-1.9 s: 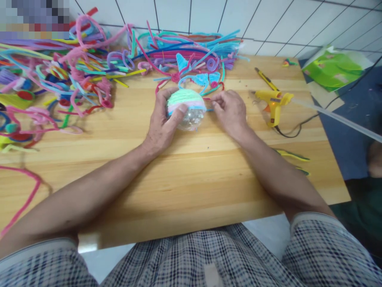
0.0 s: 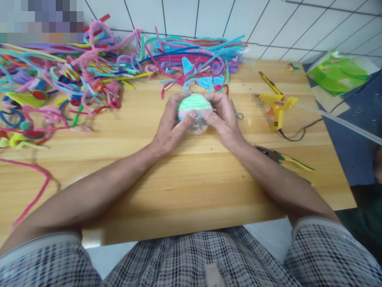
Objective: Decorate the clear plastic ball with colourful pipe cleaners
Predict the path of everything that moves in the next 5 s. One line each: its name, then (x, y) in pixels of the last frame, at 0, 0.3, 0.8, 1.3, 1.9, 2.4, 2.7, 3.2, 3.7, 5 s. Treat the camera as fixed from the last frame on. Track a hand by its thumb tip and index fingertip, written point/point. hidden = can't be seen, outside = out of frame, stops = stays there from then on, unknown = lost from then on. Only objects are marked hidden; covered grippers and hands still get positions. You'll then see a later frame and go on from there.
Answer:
clear plastic ball wrapped with pipe cleaners: (195, 113) (193, 113) (195, 114) (194, 114) (193, 113) (192, 113) (192, 113) (194, 115) (199, 107) (197, 103)
left hand: (192, 117)/(191, 95) (195, 119)/(189, 95) (192, 117)/(191, 97) (196, 119)/(191, 97) (185, 110)/(185, 96) (183, 112)/(185, 95) (185, 114)/(185, 96) (191, 116)/(190, 98) (201, 136)/(190, 87) (204, 133)/(183, 84)
right hand: (200, 109)/(203, 100) (206, 105)/(202, 99) (201, 107)/(202, 100) (204, 106)/(206, 100) (214, 139)/(214, 138) (215, 144)/(213, 150) (245, 93)/(245, 87) (202, 107)/(198, 100) (212, 99)/(204, 95) (217, 98)/(210, 89)

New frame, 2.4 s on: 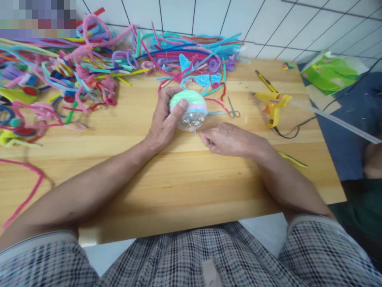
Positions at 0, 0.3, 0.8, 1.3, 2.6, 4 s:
clear plastic ball wrapped with pipe cleaners: (189, 110) (189, 110) (190, 112) (196, 104) (194, 101) hidden
left hand: (180, 109)/(181, 93) (182, 111)/(182, 93) (188, 113)/(187, 95) (198, 133)/(186, 83) (201, 130)/(179, 81) (166, 84)/(166, 94)
right hand: (212, 141)/(210, 148) (241, 91)/(241, 85) (199, 104)/(195, 98) (209, 96)/(200, 92) (214, 95)/(207, 87) unknown

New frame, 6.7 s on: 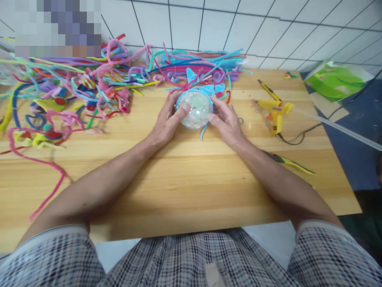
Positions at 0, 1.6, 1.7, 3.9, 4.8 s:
left hand: (186, 108)/(187, 94) (188, 118)/(186, 92) (191, 121)/(186, 92) (188, 119)/(185, 95) (199, 135)/(192, 94)

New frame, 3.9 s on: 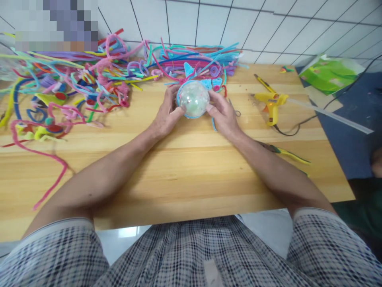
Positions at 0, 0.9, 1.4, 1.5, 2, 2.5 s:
left hand: (186, 112)/(183, 88) (198, 127)/(190, 88) (201, 129)/(193, 87) (200, 128)/(193, 87) (203, 127)/(194, 88) (203, 126)/(195, 88)

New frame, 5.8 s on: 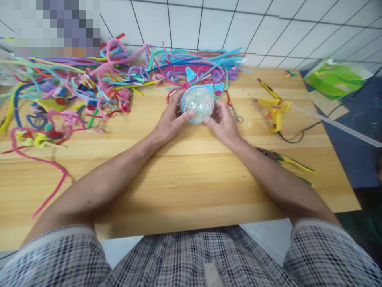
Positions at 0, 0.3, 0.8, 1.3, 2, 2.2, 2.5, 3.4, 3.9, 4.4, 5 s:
right hand: (202, 120)/(207, 99) (198, 126)/(209, 96) (195, 129)/(207, 95) (198, 126)/(211, 93) (200, 124)/(212, 94) (200, 123)/(211, 94) (201, 122)/(211, 95) (215, 112)/(211, 103) (205, 156)/(200, 158) (203, 155)/(200, 158) (214, 147)/(211, 146)

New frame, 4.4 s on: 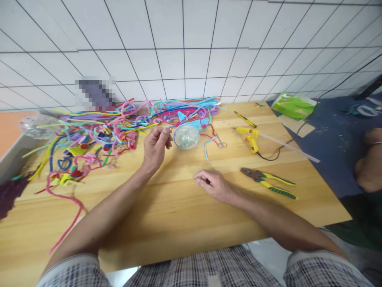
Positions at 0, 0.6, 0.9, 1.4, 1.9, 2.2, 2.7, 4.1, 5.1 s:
blue triangular pipe cleaner fin: (181, 116) (181, 116) (181, 116) (181, 116) (181, 116) (181, 116) (181, 116) (183, 115) (192, 101)
left hand: (171, 127)/(170, 135) (198, 159)/(191, 173) (208, 169)/(197, 184) (208, 171)/(199, 186) (207, 169)/(200, 186) (205, 167)/(199, 183) (208, 170)/(201, 185) (210, 189)/(214, 186) (180, 128)/(177, 132)
right hand: (196, 179)/(194, 182) (202, 172)/(201, 171) (205, 171)/(200, 169) (206, 171)/(201, 171) (206, 171)/(201, 171) (204, 172)/(203, 172) (208, 174)/(208, 176) (184, 110)/(186, 111) (190, 100)/(195, 101)

